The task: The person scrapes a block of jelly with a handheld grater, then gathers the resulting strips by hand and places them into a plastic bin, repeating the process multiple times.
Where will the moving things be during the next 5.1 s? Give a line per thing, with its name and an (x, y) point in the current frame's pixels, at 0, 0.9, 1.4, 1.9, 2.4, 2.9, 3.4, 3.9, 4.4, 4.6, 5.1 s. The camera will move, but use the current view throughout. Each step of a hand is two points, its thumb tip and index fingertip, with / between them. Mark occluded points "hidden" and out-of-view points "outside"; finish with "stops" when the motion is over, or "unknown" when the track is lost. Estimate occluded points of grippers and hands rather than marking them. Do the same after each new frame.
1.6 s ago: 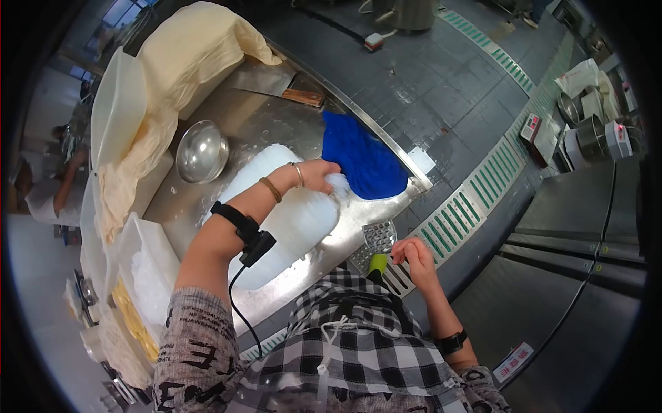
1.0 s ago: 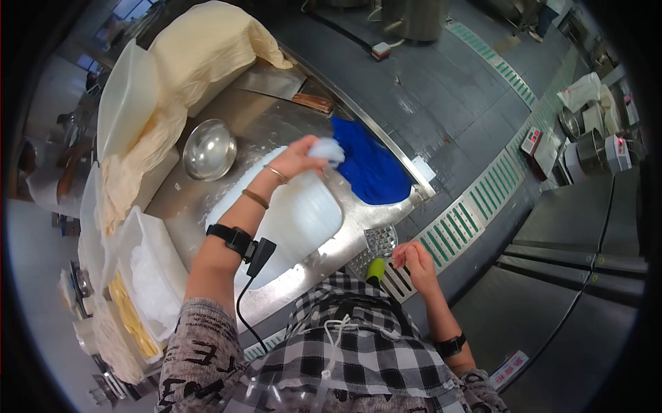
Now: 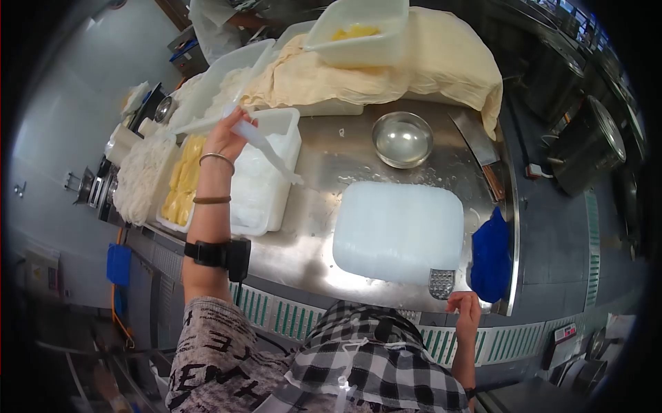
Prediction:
perforated metal jelly grater: (442, 283) (470, 275) (477, 298) (471, 233) (436, 176) (440, 202) (440, 247) (439, 286) (451, 313) (459, 321) (464, 320)
left hand: (240, 107)/(241, 106) (440, 200)/(441, 197) (472, 213)/(474, 211) (276, 137)/(275, 138) (401, 303)/(411, 298) (419, 307)/(434, 292) (419, 305)/(434, 291) (402, 313)/(416, 312) (428, 284)/(465, 264) (438, 283)/(461, 267) (447, 277)/(459, 267)
right hand: (468, 296)/(456, 299) (488, 292)/(478, 294) (492, 318)/(483, 317) (489, 242)/(482, 244) (451, 160)/(445, 172) (453, 187)/(447, 200) (456, 243)/(447, 252) (445, 306)/(438, 305) (445, 339)/(443, 337) (455, 346)/(453, 344) (463, 345)/(459, 343)

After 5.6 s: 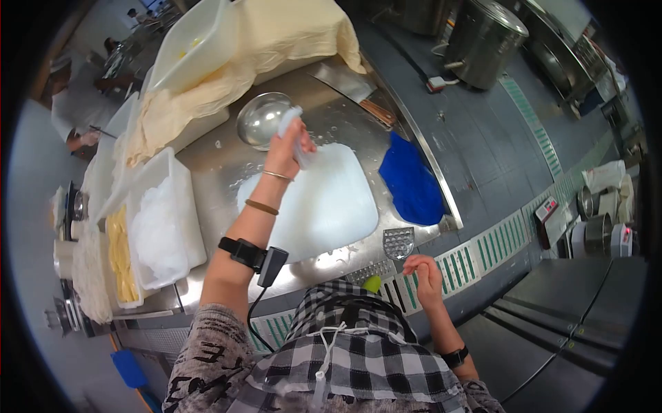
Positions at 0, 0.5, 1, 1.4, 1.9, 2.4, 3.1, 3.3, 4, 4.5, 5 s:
perforated metal jelly grater: (398, 243) (360, 226) (330, 206) (330, 170) (291, 142) (304, 173) (335, 234) (345, 250) (378, 234) (382, 237) (339, 228)
bunch of translucent white jelly strips: (294, 132) (154, 168) (137, 192) hidden hidden hidden hidden hidden hidden hidden hidden
bunch of translucent white jelly strips: hidden hidden hidden hidden hidden hidden hidden hidden (341, 214) (286, 175) (161, 159)
left hand: (298, 121)/(303, 127) (109, 121)/(117, 126) (108, 177)/(112, 178) (126, 217)/(116, 218) (180, 195)/(180, 190) (327, 270)/(332, 257) (327, 269)/(331, 255) (319, 274)/(326, 263) (347, 217)/(351, 206) (263, 154)/(273, 153) (118, 132)/(131, 125)
right hand: (420, 264)/(412, 264) (392, 241)/(383, 244) (361, 215)/(353, 221) (357, 170)/(352, 180) (298, 119)/(300, 133) (312, 153)/(313, 167) (348, 242)/(347, 246) (359, 271)/(357, 270) (407, 247)/(397, 252) (416, 244)/(404, 250) (374, 226)/(363, 236)

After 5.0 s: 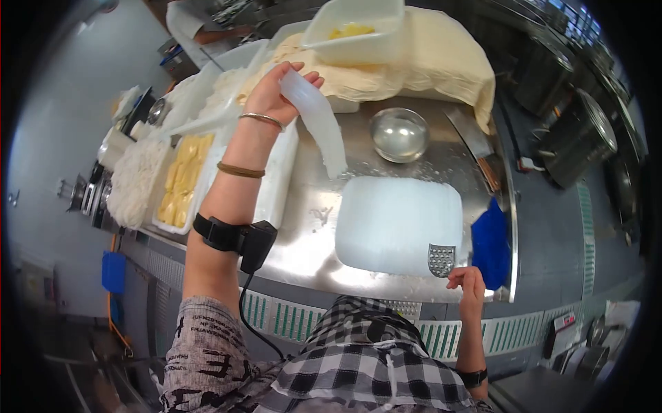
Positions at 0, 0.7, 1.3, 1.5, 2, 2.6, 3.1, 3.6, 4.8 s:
perforated metal jelly grater: (442, 260) (418, 224) (459, 217) (475, 229) (484, 259) (460, 214) (397, 141) (405, 167) (405, 256)
bunch of translucent white jelly strips: (320, 118) (249, 128) hidden hidden hidden hidden hidden hidden hidden
left hand: (288, 64)/(302, 67) (229, 107)/(235, 107) (329, 147)/(330, 138) (417, 216)/(420, 204) (423, 205)/(422, 200) (334, 116)/(338, 118) (228, 176)/(221, 168) (363, 276)/(371, 270) (384, 290)/(398, 283)
right hand: (470, 271)/(457, 275) (445, 227)/(435, 236) (485, 231)/(472, 235) (501, 246)/(488, 247) (508, 277)/(496, 276) (480, 222)/(471, 223) (404, 132)/(401, 139) (413, 150)/(409, 162) (415, 258)/(410, 264)

